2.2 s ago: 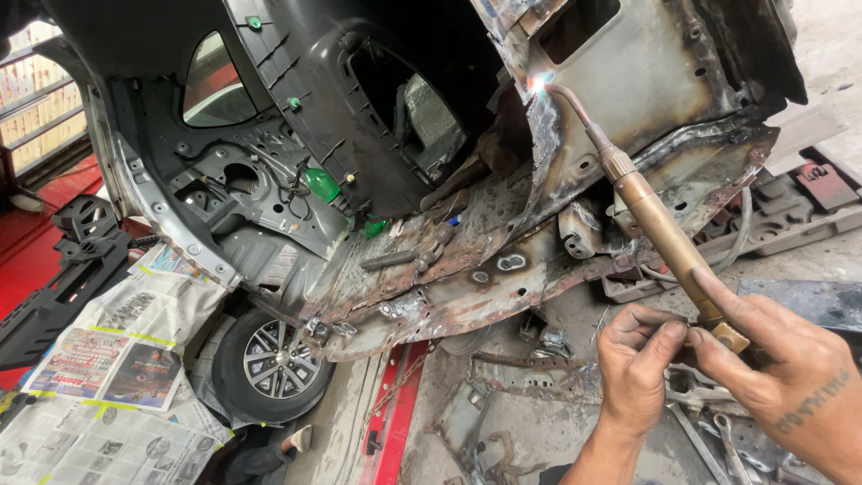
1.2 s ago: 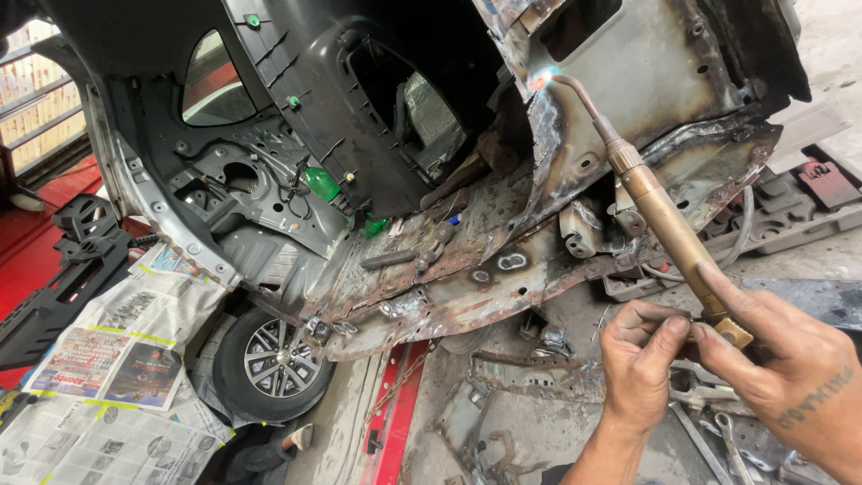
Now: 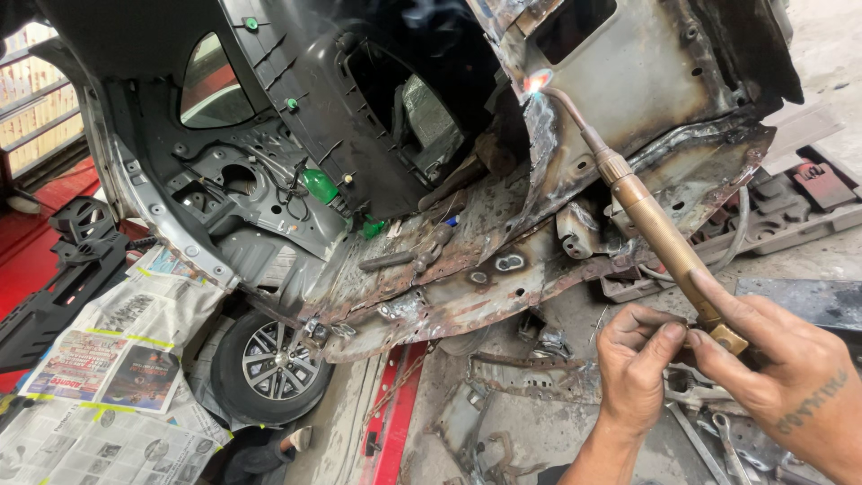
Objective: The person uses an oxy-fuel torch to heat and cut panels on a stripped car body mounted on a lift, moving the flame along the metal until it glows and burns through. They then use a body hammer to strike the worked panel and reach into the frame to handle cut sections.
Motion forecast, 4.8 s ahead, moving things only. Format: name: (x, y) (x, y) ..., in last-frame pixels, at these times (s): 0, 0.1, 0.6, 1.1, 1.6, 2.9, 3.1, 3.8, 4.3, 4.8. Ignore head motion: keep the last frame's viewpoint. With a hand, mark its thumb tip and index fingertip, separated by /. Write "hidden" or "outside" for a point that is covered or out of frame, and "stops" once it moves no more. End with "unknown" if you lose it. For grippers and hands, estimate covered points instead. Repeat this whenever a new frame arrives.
brass oxy-fuel torch: (653, 224) (653, 222) (658, 212) (658, 220) (657, 218) (658, 218) (665, 208) (660, 214) (661, 247) (660, 245)
left hand: (673, 326)/(675, 324) (674, 324)/(676, 322) (679, 318)/(678, 317) (679, 320)/(681, 319) (677, 318)/(678, 318) (680, 319)/(681, 317) (683, 316)/(683, 314) (680, 317)/(680, 317) (688, 348)/(691, 344) (687, 347)/(690, 345)
right hand: (696, 349)/(693, 282) (696, 347)/(694, 280) (700, 342)/(693, 277) (702, 345)/(698, 275) (701, 343)/(696, 274) (704, 343)/(694, 284) (713, 340)/(695, 301) (704, 345)/(694, 294) (706, 379)/(698, 315) (703, 380)/(698, 308)

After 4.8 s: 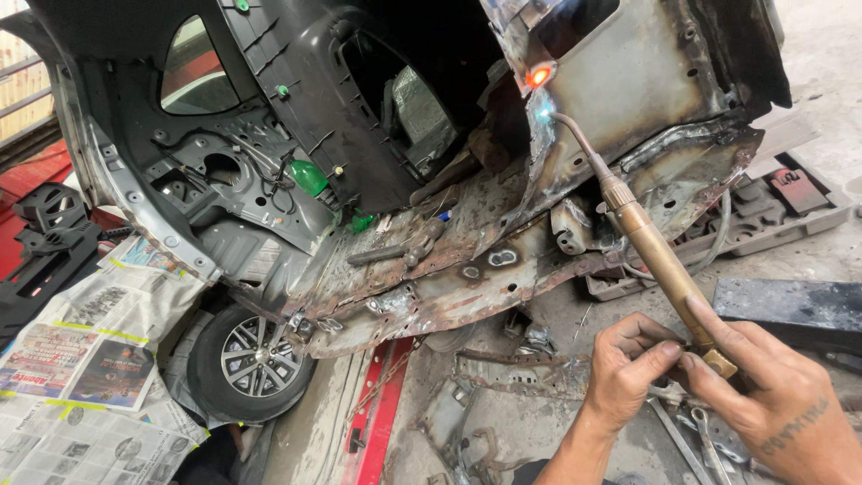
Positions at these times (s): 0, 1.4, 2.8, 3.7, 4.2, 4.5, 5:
brass oxy-fuel torch: (649, 247) (499, 354) (495, 416) (574, 404) (566, 379) (577, 378) (608, 378)
dark ball-peen hammer: hidden hidden (622, 375) outside (724, 180) (700, 132) (678, 99)
left hand: (672, 346)/(675, 344) (523, 401)/(532, 386) (521, 470)/(523, 446) (592, 436)/(597, 406) (589, 415)/(592, 389) (593, 408)/(602, 373) (622, 411)/(627, 396)
right hand: (687, 378)/(684, 308) (591, 354)/(581, 326) (598, 359)/(602, 334) outside (725, 271)/(757, 273) (709, 214)/(745, 212) (718, 190)/(771, 198)

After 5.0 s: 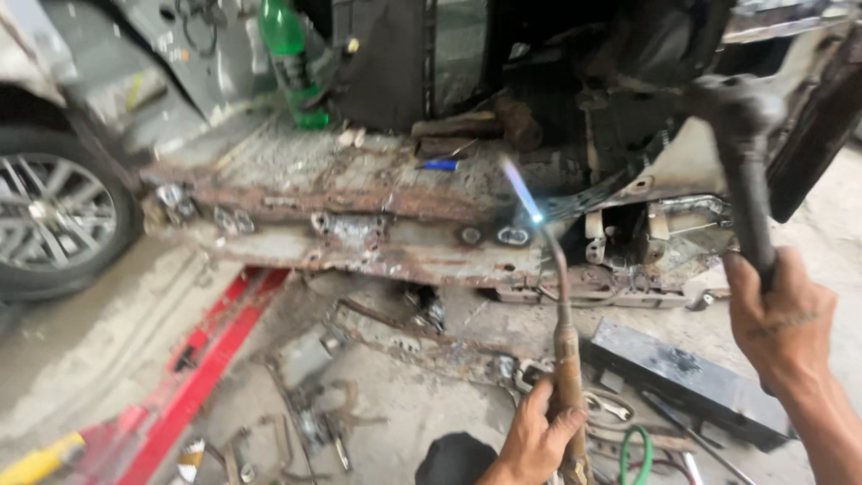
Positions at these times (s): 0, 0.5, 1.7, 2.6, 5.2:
brass oxy-fuel torch: (568, 377) (575, 376) (589, 370) (593, 369) (637, 287)
dark ball-peen hammer: (746, 175) (839, 287) outside outside hidden
left hand: (582, 410)/(573, 396) (587, 412)/(577, 398) (594, 415)/(585, 397) (601, 410)/(589, 392) (651, 314)/(637, 313)
right hand: (733, 260)/(760, 283) (787, 279)/(774, 301) (845, 331)/(844, 351) (807, 316)/(810, 339) unknown

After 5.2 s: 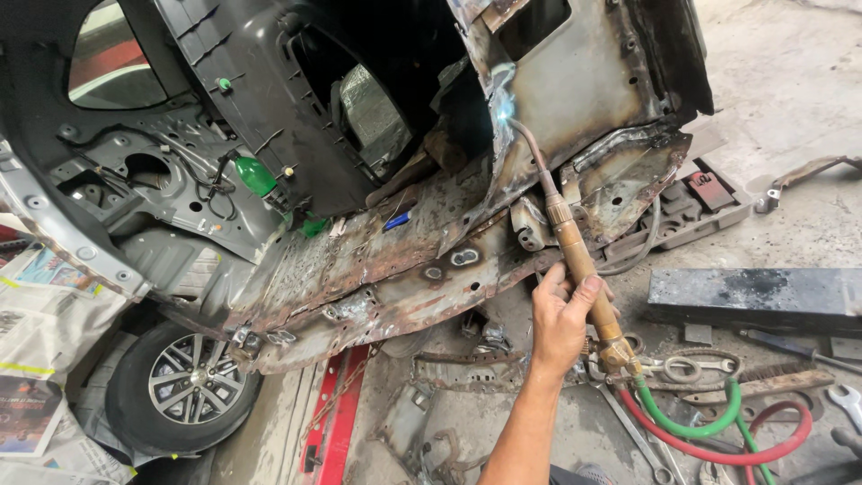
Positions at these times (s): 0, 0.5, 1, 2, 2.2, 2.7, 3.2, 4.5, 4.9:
brass oxy-fuel torch: (576, 256) (580, 252) (583, 248) (591, 254) stops
left hand: (596, 277)/(596, 278) (600, 271)/(599, 271) (604, 270)/(604, 267) (611, 274)/(614, 267) stops

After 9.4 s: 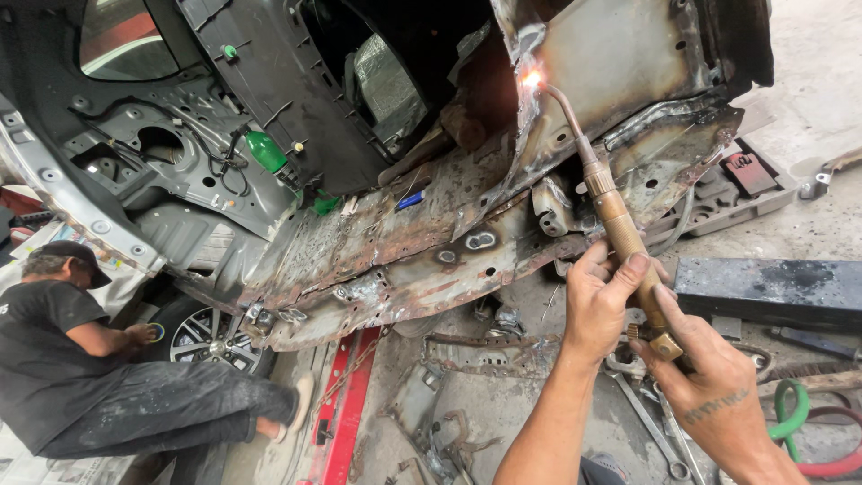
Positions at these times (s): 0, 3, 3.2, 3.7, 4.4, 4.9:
brass oxy-fuel torch: (621, 229) (610, 238) (612, 232) (646, 251) (681, 277) (683, 291)
dark ball-peen hammer: hidden hidden hidden (838, 258) (786, 54) (816, 67)
left hand: (640, 255)/(645, 240) (628, 267)/(633, 256) (630, 261)/(635, 251) (660, 275)/(664, 269) (699, 318)/(685, 303) (699, 324)/(696, 314)

